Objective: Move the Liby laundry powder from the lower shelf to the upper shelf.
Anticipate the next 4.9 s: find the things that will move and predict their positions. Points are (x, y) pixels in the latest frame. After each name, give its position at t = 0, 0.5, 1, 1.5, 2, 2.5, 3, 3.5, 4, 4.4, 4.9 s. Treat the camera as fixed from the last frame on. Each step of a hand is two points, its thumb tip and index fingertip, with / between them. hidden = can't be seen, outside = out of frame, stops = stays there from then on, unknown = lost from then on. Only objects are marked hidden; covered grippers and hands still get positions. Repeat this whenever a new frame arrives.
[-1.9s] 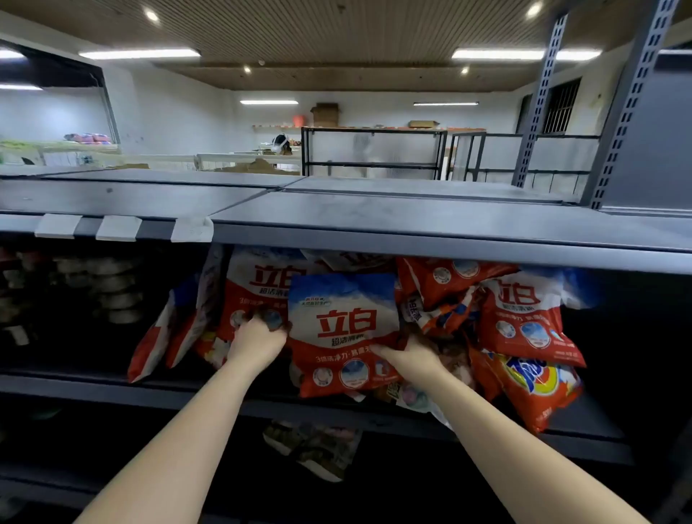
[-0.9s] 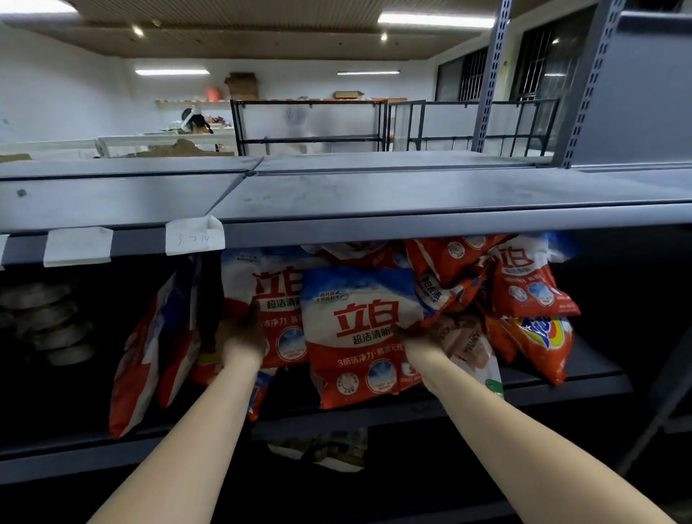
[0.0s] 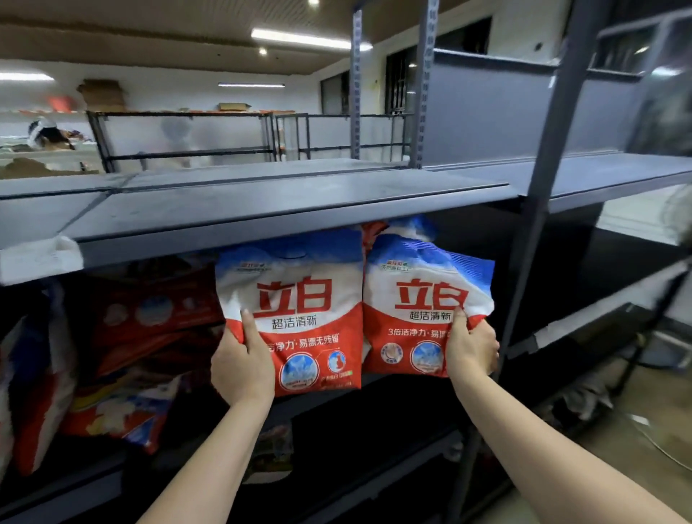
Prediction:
Liby laundry powder bag: (292, 311) (446, 316) (620, 290) outside outside outside outside (636, 139) (624, 147) stops
Liby laundry powder bag: (426, 307) (583, 339) outside outside outside outside outside (668, 121) (570, 150) (557, 160) (562, 160)
left hand: (243, 310)/(252, 334) (400, 307)/(401, 318) (573, 281)/(571, 295) (664, 201)/(667, 212) outside/(682, 148) outside outside/(685, 109) (644, 126)/(619, 129) (645, 135)/(631, 142) (665, 134)/(653, 134) (665, 132)/(652, 133)
right hand: (463, 302)/(457, 323) (662, 340)/(647, 364) outside outside outside outside outside outside (677, 127)/(679, 121) (663, 137)/(658, 134) (683, 139)/(672, 137)

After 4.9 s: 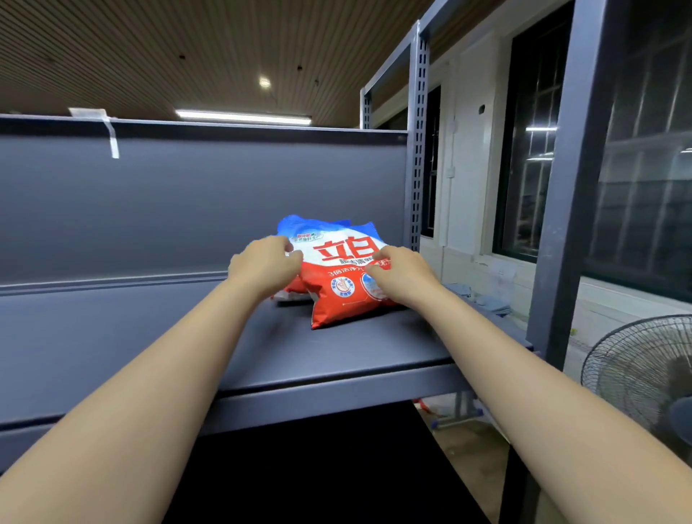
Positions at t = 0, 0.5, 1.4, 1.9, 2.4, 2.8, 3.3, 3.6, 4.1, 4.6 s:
left hand: (293, 249)/(291, 247) (185, 320)/(178, 333) outside unknown
right hand: (371, 264)/(373, 255) (316, 319)/(316, 306) outside unknown

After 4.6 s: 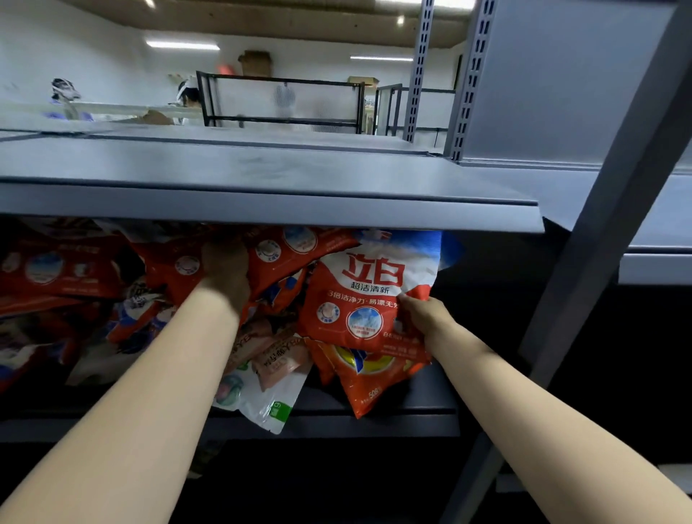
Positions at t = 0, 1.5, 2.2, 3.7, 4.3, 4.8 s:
Liby laundry powder bag: (294, 246) (666, 340) outside outside outside outside
Liby laundry powder bag: (373, 292) outside outside outside outside outside
left hand: (225, 250)/(208, 242) outside/(631, 421) outside outside outside outside

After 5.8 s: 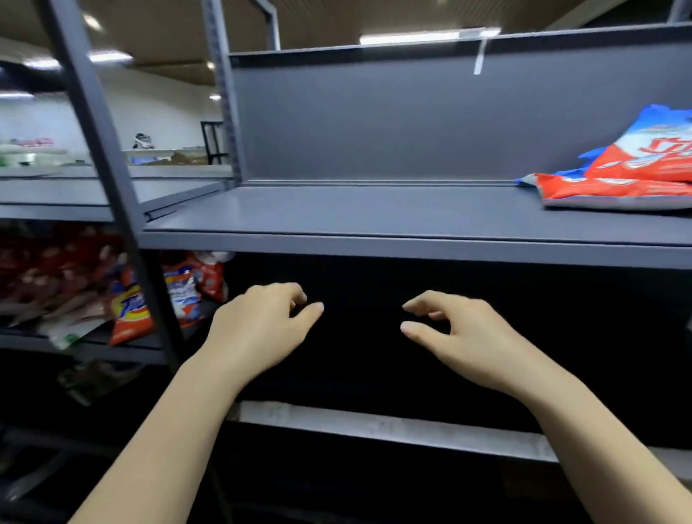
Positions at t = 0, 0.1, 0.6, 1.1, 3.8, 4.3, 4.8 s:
Liby laundry powder bag: hidden hidden hidden (16, 234) (30, 248) (38, 257) outside
left hand: (324, 298)/(311, 301) (269, 326)/(259, 327) (45, 375)/(41, 380) outside outside outside outside
right hand: (400, 322)/(398, 306) (344, 347)/(345, 328) (142, 386)/(157, 369) (46, 354)/(67, 342) (61, 225)/(75, 227) (80, 243)/(93, 249) (58, 277)/(49, 296)

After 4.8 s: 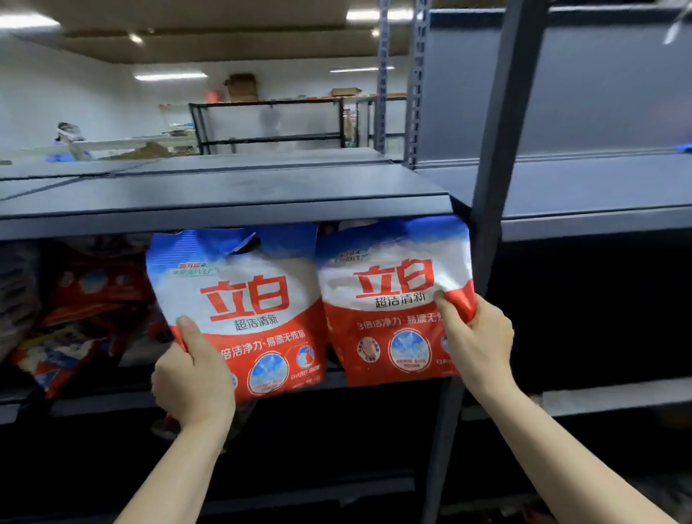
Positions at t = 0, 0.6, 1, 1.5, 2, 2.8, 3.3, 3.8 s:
Liby laundry powder bag: (242, 311) (463, 318) outside outside outside outside outside outside
Liby laundry powder bag: (398, 299) outside outside outside outside outside outside outside
left hand: (177, 313)/(212, 340) (385, 296)/(410, 338) (648, 230)/(658, 268) outside outside outside outside outside
right hand: (439, 289)/(442, 315) outside outside outside outside outside outside outside

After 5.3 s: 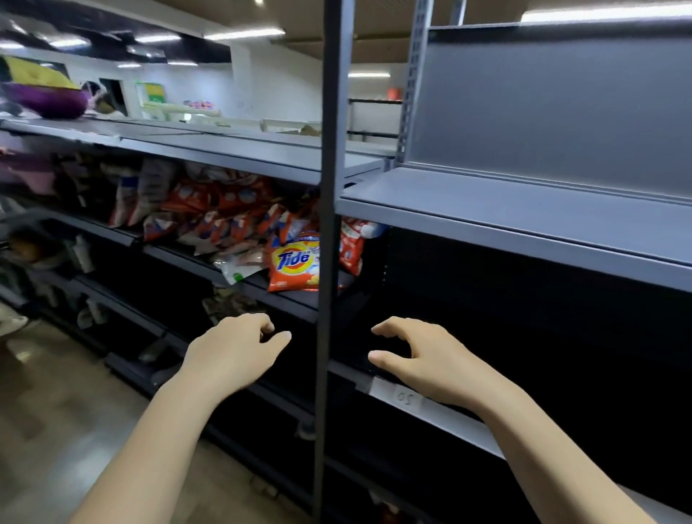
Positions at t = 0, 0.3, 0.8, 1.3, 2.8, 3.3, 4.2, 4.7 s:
Liby laundry powder bag: (192, 192) (192, 192) (192, 192) (192, 192) (195, 187) (202, 198) (178, 198) (190, 220)
Liby laundry powder bag: (244, 190) (244, 190) (244, 190) (244, 190) (222, 185) (225, 193) (225, 219) (226, 268)
left hand: (291, 325)/(278, 330) (218, 312)/(207, 320) (180, 253)/(173, 263) (175, 221)/(171, 224) (182, 182)/(176, 178) (182, 193)/(179, 195) (149, 179)/(153, 191) (155, 191)/(174, 207)
right hand: (369, 349)/(367, 323) (285, 326)/(291, 308) (228, 265)/(239, 259) (218, 230)/(229, 225) (232, 168)/(242, 174) (239, 180)/(246, 183) (227, 218)/(232, 234) (200, 279)/(219, 302)

